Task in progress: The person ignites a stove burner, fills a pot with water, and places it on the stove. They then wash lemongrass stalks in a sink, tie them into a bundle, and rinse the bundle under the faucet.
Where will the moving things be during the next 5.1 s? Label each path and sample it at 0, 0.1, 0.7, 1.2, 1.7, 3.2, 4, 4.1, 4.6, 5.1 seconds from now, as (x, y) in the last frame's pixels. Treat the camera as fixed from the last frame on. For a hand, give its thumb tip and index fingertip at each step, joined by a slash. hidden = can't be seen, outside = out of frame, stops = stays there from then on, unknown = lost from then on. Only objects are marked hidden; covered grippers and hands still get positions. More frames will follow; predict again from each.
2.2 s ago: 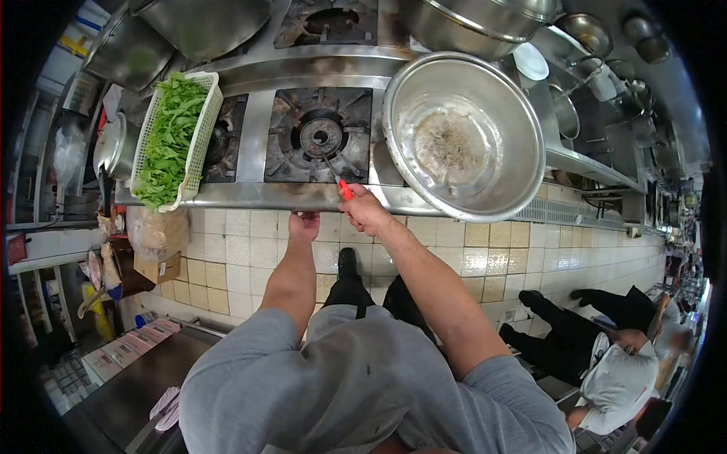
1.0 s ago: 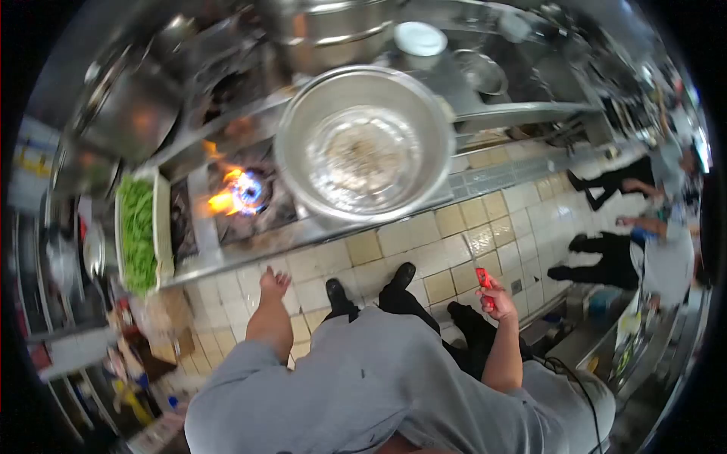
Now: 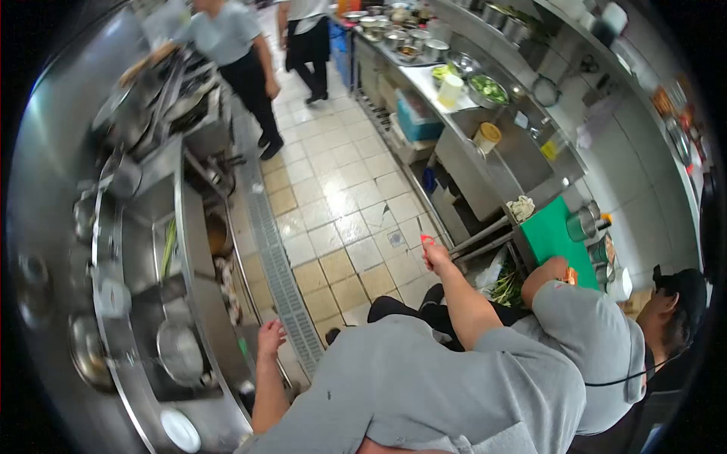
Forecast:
red long-nosed gas lighter: (426, 242) (433, 240) (385, 80) outside hidden hidden hidden hidden hidden hidden
two-handled steel pot: (181, 352) (181, 352) (181, 352) (181, 352) (181, 352) (181, 352) (181, 352) (181, 352) (174, 346) (158, 346)
chrome faucet handle: hidden hidden hidden hidden hidden (112, 346) (126, 354) stops
left hand: (278, 317)/(281, 318) (270, 272)/(272, 274) (287, 215)/(285, 218) (308, 67)/(306, 71) (319, 147)/(325, 154) (200, 355)/(208, 355) (173, 378)/(181, 375) (179, 383)/(191, 380) (178, 392)/(185, 381) (131, 388)/(133, 371)
right hand: (424, 237)/(424, 248) (435, 233)/(433, 246) (388, 82)/(386, 87) outside outside (125, 323)/(125, 326) (131, 358)/(131, 359) (133, 347)/(132, 347) (151, 323)/(162, 323) (153, 321)/(167, 326)

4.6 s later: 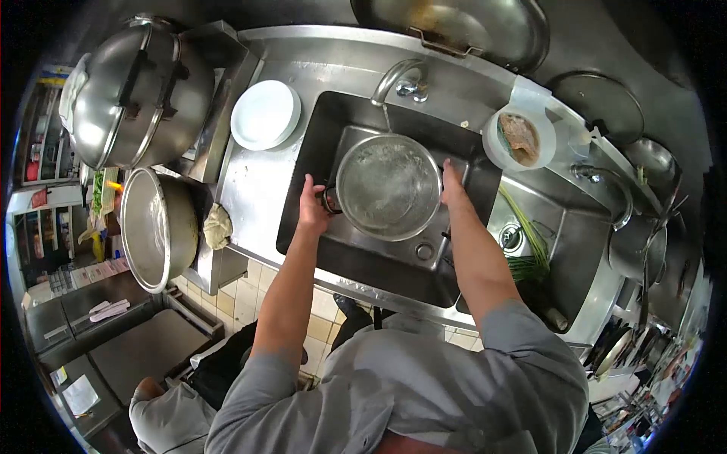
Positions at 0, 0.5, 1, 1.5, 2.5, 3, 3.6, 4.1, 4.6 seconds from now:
two-handled steel pot: (389, 187) (373, 222) (318, 278) (215, 359) (104, 329) (96, 246) (101, 208) (100, 211) hidden
left hand: (308, 174)/(325, 185) (248, 244)/(300, 233) (152, 348)/(198, 329) (147, 378)/(163, 370) (94, 359)/(100, 348) (83, 274)/(91, 271) (88, 235)/(97, 233) (88, 260)/(93, 257) (117, 282)/(119, 272)
right hand: (448, 157)/(439, 168) (442, 181)/(423, 191) (443, 191)/(408, 198) (262, 315)/(272, 304) (90, 284)/(103, 293) (89, 201)/(101, 203) (92, 167)/(106, 162) (148, 269)/(152, 266) (322, 397)/(322, 392)

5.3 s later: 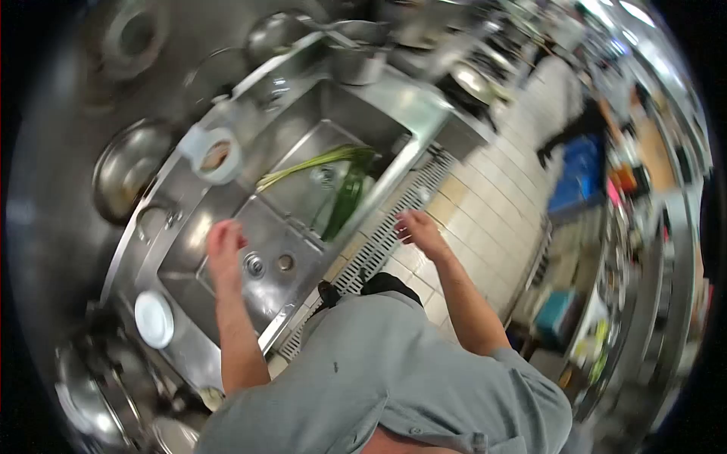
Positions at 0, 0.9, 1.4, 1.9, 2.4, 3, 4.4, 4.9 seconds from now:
bunch of lemongrass stalks: (335, 158) (335, 158) (334, 161) (329, 124) (348, 118) (338, 115) (329, 121) (317, 119)
left hand: (234, 227)/(235, 224) (324, 262)/(318, 266) (329, 223)/(324, 225) (279, 104)/(254, 107) (274, 92)/(283, 89) (285, 95)/(288, 93) (290, 104)/(287, 104) (282, 104)/(280, 103)
right hand: (402, 209)/(395, 217) (299, 150)/(295, 146) (314, 171)/(308, 170) (322, 134)/(314, 136) (334, 126)/(332, 124) (319, 125)/(318, 123) (307, 118)/(302, 127) (303, 119)/(299, 126)

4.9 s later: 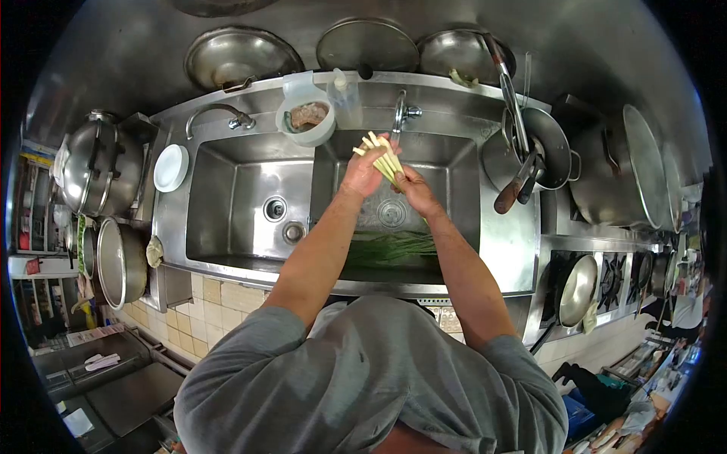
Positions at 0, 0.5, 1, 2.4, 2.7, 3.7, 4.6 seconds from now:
bunch of lemongrass stalks: (404, 185) (414, 188) (395, 173) (295, 115) (298, 120) (358, 148) (313, 145)
left hand: (381, 141)/(388, 134) (400, 130)/(399, 131) (385, 146)/(387, 142) (182, 80)/(189, 73) (194, 88)/(201, 81) (275, 108)/(273, 103) (214, 110)/(217, 106)
right hand: (395, 170)/(387, 170) (399, 178)/(400, 175) (382, 166)/(390, 158) (375, 153)/(382, 139) (412, 171)/(415, 163) (396, 166)/(397, 161) (382, 171)/(384, 151)

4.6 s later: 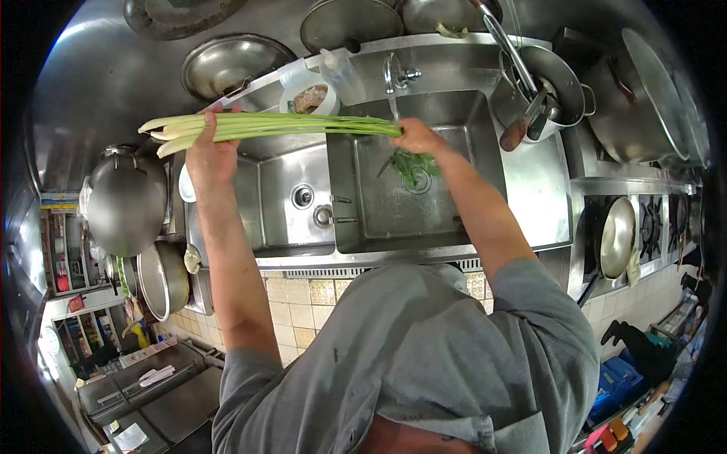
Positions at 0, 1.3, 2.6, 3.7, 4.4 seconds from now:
bunch of lemongrass stalks: (312, 124) (365, 112) (407, 114) (328, 109) (283, 107)
left hand: (207, 113)/(210, 109) (284, 88)/(283, 79) (404, 93)/(403, 90) (288, 96)/(285, 89) (271, 96)/(271, 89)
right hand: (390, 136)/(389, 117) (384, 119)/(388, 116) (430, 135)/(432, 131) (372, 125)/(372, 116) (399, 120)/(405, 117)

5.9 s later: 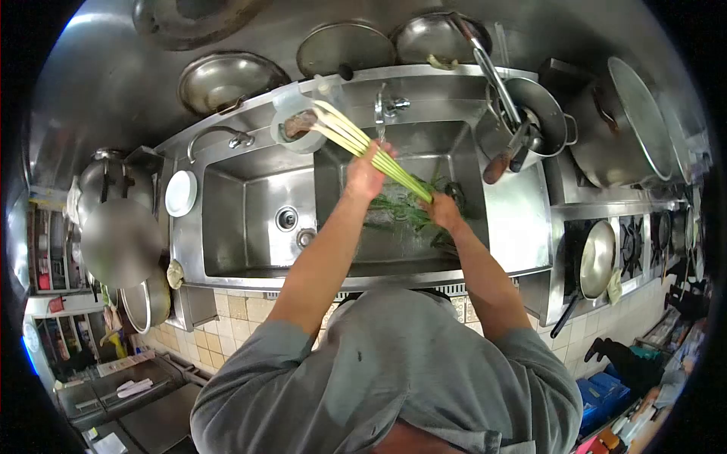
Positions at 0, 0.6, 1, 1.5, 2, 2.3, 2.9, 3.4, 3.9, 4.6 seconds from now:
bunch of lemongrass stalks: (409, 183) (428, 198) (432, 192) (435, 194) (437, 196) (426, 191) (411, 176) (388, 162) (286, 141) (222, 158)
left hand: (373, 141)/(380, 140) (359, 99)/(361, 91) (366, 108)/(380, 107) (379, 117)/(388, 115) (382, 117)/(390, 124) (377, 126)/(376, 124) (368, 137)/(373, 134) (340, 122)/(338, 120) (176, 171)/(175, 166) (85, 181)/(108, 183)
right hand: (416, 198)/(427, 198) (436, 218)/(443, 223) (435, 209)/(444, 211) (436, 206)/(442, 204) (433, 208)/(440, 207) (434, 206)/(440, 200) (416, 190)/(422, 182) (397, 171)/(406, 175) (352, 139)/(355, 134) (389, 159)/(392, 149)

